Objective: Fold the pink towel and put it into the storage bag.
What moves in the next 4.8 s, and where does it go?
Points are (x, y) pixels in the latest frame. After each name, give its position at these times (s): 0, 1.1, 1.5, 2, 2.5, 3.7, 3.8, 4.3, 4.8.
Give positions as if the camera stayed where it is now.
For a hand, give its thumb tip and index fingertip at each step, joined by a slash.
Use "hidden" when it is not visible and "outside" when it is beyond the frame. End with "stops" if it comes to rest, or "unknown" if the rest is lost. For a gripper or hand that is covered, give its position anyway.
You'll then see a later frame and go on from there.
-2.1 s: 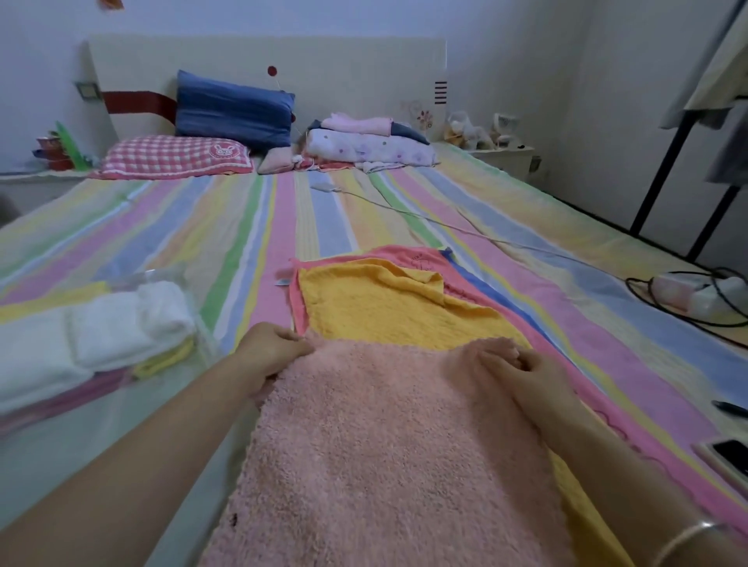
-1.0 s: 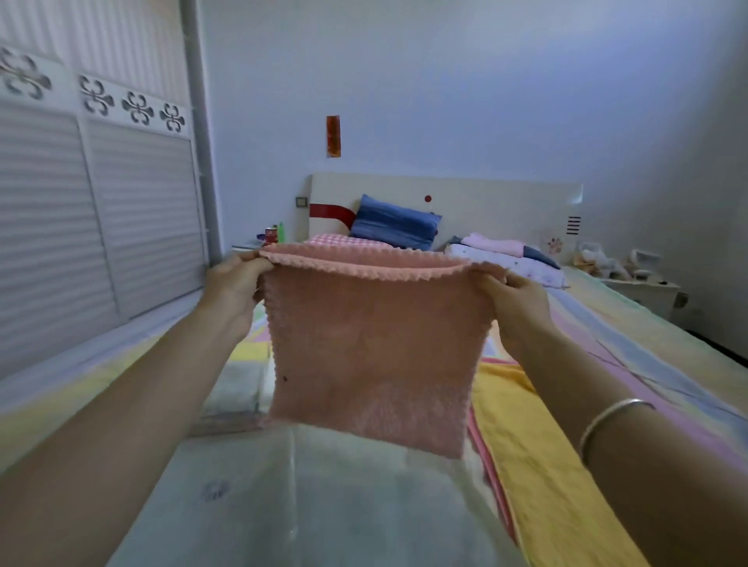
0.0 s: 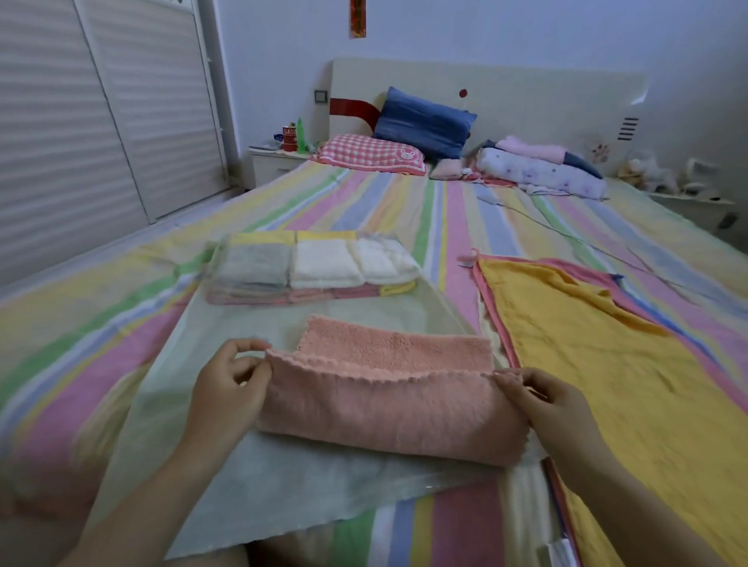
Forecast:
light pink fluffy towel: (392, 392) (409, 365) (444, 362) (368, 363) (372, 363) (406, 401) (401, 409) (402, 390) (410, 369)
clear plastic storage bag: (298, 351) (298, 351) (298, 351) (298, 351) (298, 351) (308, 367) (309, 368) stops
left hand: (266, 361)/(274, 352) (402, 378)/(403, 342) (453, 376)/(457, 350) (357, 343)/(355, 358) (346, 337)/(329, 310) (390, 470)/(378, 444) (377, 499)/(366, 458) (353, 498)/(354, 475) (351, 448)/(350, 455)
right hand: (497, 374)/(499, 390) (469, 361)/(490, 370) (445, 308)/(454, 297) (362, 347)/(354, 338) (364, 367)/(364, 327) (440, 375)/(409, 344) (423, 389)/(401, 367) (394, 430)/(411, 378) (423, 393)/(430, 357)

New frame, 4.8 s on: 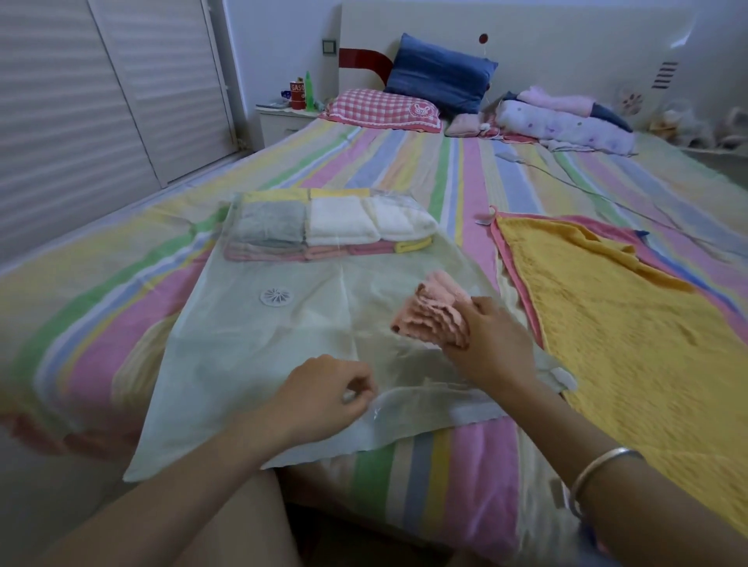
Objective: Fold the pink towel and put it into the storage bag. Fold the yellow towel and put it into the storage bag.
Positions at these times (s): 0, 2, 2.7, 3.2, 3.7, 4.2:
light pink fluffy towel: (432, 313) (276, 278) (262, 268) (254, 265) stops
clear plastic storage bag: (333, 321) (359, 293) (345, 297) (346, 297) (346, 323) (346, 323)
left hand: (372, 391)/(372, 398) (204, 291)/(208, 308) (202, 293)/(207, 308) (199, 290)/(206, 306) (354, 280)/(362, 275) (466, 393)/(462, 385)
right hand: (441, 342)/(449, 308) (295, 262)/(307, 270) (244, 300)/(249, 258) (220, 307)/(241, 268) (388, 345)/(375, 334) (581, 428)/(585, 428)

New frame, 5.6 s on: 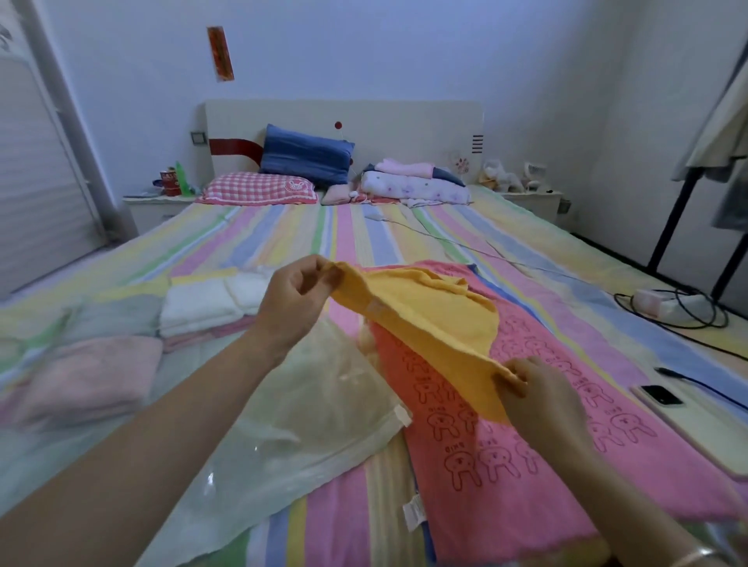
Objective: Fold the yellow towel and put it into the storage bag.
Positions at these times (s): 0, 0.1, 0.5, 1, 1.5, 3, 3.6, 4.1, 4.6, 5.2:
yellow textured towel: (432, 321) (418, 320) (373, 372) (383, 386) (393, 350) (326, 265) (255, 391) (266, 407) (267, 419) (260, 417)
left hand: (341, 266)/(341, 284) (299, 265)/(304, 282) (253, 327)/(258, 355) (296, 303)/(302, 312) (335, 283)/(339, 290) (211, 181)/(210, 184) (162, 307)/(157, 311) (218, 342)/(209, 342) (218, 334)/(213, 335) (253, 542)/(252, 505)
right hand: (501, 373)/(494, 372) (493, 355)/(479, 348) (426, 392)/(411, 383) (454, 338)/(462, 339) (456, 288)/(463, 288) (446, 162)/(435, 169) (323, 281)/(322, 287) (316, 314)/(318, 320) (323, 320)/(328, 299) (330, 502)/(312, 474)

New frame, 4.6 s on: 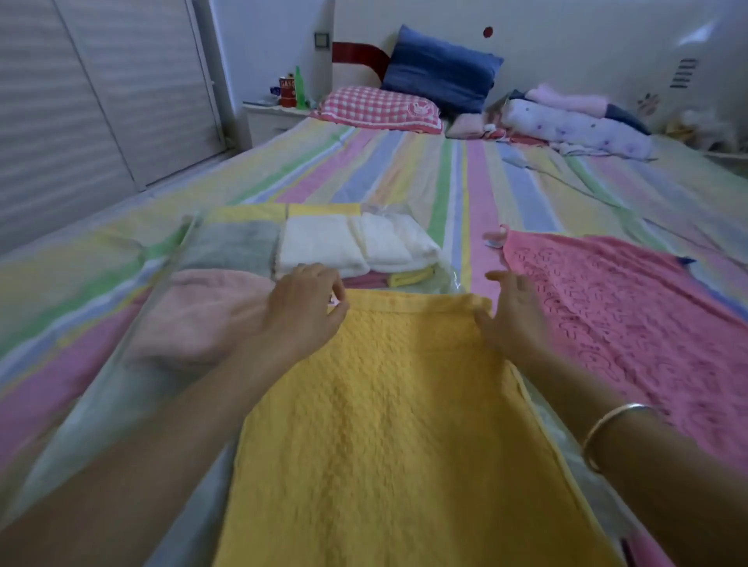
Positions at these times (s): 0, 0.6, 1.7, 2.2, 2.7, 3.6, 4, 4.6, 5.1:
yellow textured towel: (397, 433) (393, 434) (424, 504) (411, 474) (427, 477) (484, 508) (433, 488) (481, 490) (454, 453)
left hand: (348, 301)/(342, 301) outside (232, 529)/(247, 540) (286, 376)/(273, 386) (372, 430)/(368, 385) (466, 412)/(491, 406) (414, 438)/(404, 422) outside/(463, 453) (377, 494)/(410, 474)
right hand: (477, 308)/(487, 278) outside (674, 505)/(667, 526) (552, 382)/(548, 392) (539, 420)/(563, 404) (508, 429)/(504, 346) (444, 476)/(444, 435) (519, 487)/(536, 411) (428, 535)/(469, 529)

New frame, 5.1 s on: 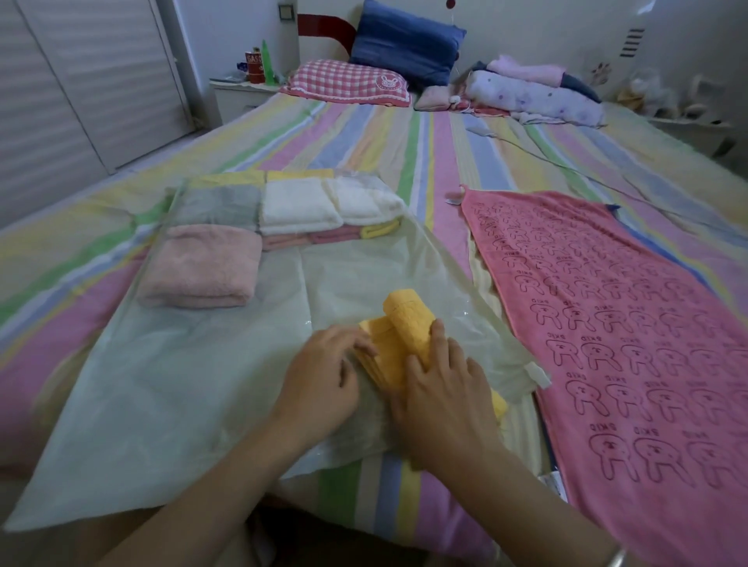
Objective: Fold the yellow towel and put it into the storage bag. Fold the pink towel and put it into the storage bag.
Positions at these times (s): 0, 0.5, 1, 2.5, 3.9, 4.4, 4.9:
yellow textured towel: (415, 351) (427, 346) (427, 333) (312, 271) (315, 268) (303, 265) (303, 265)
bright pink rabbit-print towel: (608, 321) (608, 321) (608, 321) (608, 321) (608, 321) (608, 321) (637, 342)
clear plastic storage bag: (286, 316) (285, 321) (289, 322) (282, 309) (302, 327) stops
left hand: (353, 365)/(377, 352) (345, 466)/(352, 403) (320, 445)/(322, 442) (129, 256)/(154, 267) (282, 249)/(293, 231) (485, 357)/(489, 350) (488, 389)/(497, 387)
right hand: (393, 395)/(424, 393) (433, 374)/(439, 352) (444, 370)/(449, 349) (298, 231)/(311, 232) (297, 293)/(308, 286) (495, 423)/(490, 423) (606, 566)/(608, 513)

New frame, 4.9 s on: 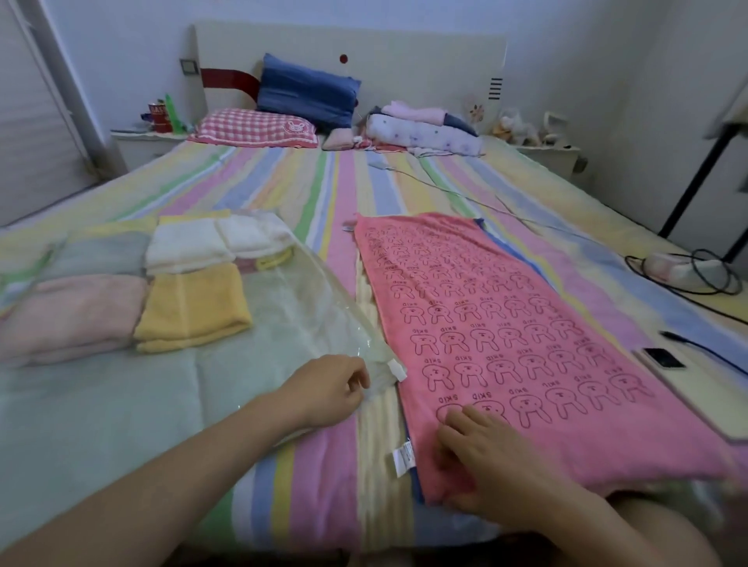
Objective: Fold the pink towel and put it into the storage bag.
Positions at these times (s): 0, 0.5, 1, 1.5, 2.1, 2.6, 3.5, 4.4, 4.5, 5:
bright pink rabbit-print towel: (491, 327) (493, 318) (493, 314) (405, 289) (381, 386) (391, 350) (390, 324) (410, 235) (424, 233) (445, 345)
left hand: (357, 385)/(367, 383) (470, 372)/(459, 358) (449, 280)/(451, 285) (273, 214)/(281, 223) (237, 386)/(225, 415) (294, 208)/(300, 217) (337, 257)/(338, 255) (237, 73)/(245, 56) (255, 57)/(262, 42) (361, 207)/(354, 201)
right hand: (444, 512)/(451, 469) (487, 353)/(483, 380) (520, 393)/(526, 383) (531, 338)/(513, 323) (491, 395)/(469, 403) (494, 268)/(494, 273) (449, 256)/(456, 261) (601, 43)/(583, 65) (623, 35)/(619, 34) (516, 235)/(530, 220)

